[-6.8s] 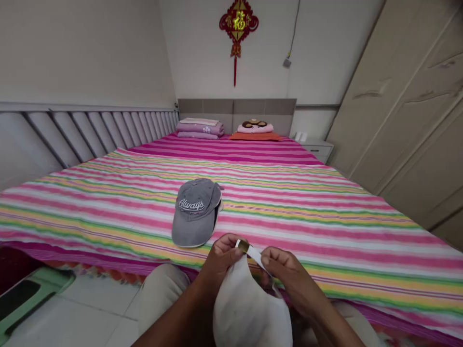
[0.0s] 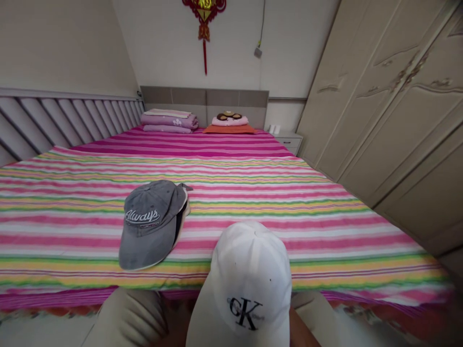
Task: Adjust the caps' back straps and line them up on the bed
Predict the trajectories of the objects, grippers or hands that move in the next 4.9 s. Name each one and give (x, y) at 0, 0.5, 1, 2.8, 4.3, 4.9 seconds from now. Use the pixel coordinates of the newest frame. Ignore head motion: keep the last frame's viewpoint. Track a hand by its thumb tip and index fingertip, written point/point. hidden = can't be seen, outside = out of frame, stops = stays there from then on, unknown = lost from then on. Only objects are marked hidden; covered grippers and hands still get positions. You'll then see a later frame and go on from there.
white cap with CK logo: hidden (271, 283) (266, 269) hidden (310, 215) (310, 215)

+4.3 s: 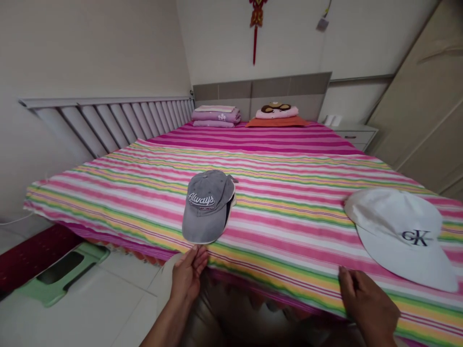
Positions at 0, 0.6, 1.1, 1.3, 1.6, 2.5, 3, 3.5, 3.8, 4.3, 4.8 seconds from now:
gray cap with Always lettering: (208, 205) (208, 205) (207, 200) (205, 195) (222, 205) (285, 293) (290, 285) (304, 334) (306, 344) outside outside
left hand: (198, 248)/(199, 246) (186, 247)/(187, 242) (186, 229)/(184, 227) (195, 225)/(190, 223) (212, 245)/(209, 231) (238, 248)/(256, 253) (248, 247)/(261, 243) (271, 272)/(281, 270) (281, 280)/(287, 277) (298, 283)/(306, 284) (312, 304)/(308, 293)
right hand: (342, 268)/(346, 278) (342, 268)/(345, 278) (342, 267)/(345, 280) (341, 268)/(344, 280) (340, 265)/(343, 280) (327, 283)/(316, 269) (331, 303)/(315, 270) (373, 327)/(356, 312) (378, 311)/(356, 315) (381, 301)/(356, 287) (314, 297)/(314, 309)

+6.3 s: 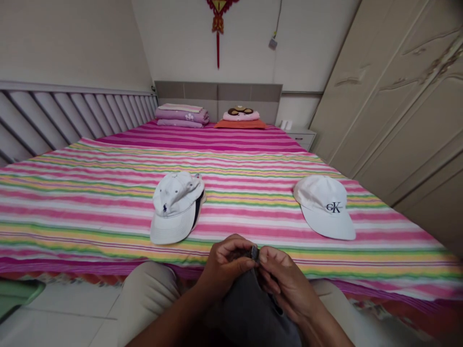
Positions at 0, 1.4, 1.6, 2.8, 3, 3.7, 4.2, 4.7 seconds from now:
gray cap with Always lettering: (252, 310) (253, 308) (252, 310) (258, 316) (259, 320) stops
left hand: (255, 263)/(255, 250) (253, 254)/(252, 260) (247, 248)/(246, 256) (255, 268)/(255, 269) (258, 276)/(256, 273) (256, 275)/(249, 270) stops
right hand: (259, 252)/(262, 266) (255, 269)/(252, 263) (257, 270)/(254, 264) (268, 252)/(269, 255) (270, 251)/(269, 257) (262, 264)/(265, 264) (259, 260)/(262, 262) (260, 267)/(264, 267)

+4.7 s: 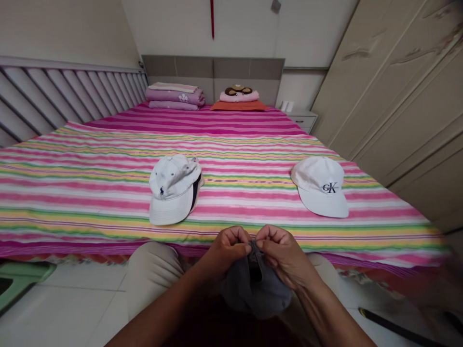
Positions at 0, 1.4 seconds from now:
left hand: (252, 247)/(245, 247) (246, 239)/(247, 242)

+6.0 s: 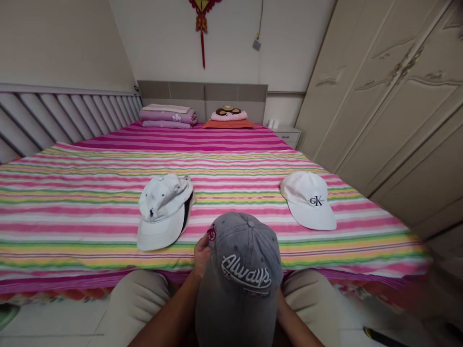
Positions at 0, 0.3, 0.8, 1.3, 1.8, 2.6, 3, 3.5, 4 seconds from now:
gray cap with Always lettering: (241, 275) (239, 269) (257, 253) (265, 222) (268, 203) (269, 201) (268, 205) stops
left hand: (211, 235)/(216, 233) (213, 231)/(220, 226) (227, 217)/(242, 218) (241, 200)/(250, 199) (248, 187)/(255, 187) (256, 203)/(254, 200) (248, 230)/(246, 218) (212, 244)/(211, 240) (156, 235)/(153, 226)

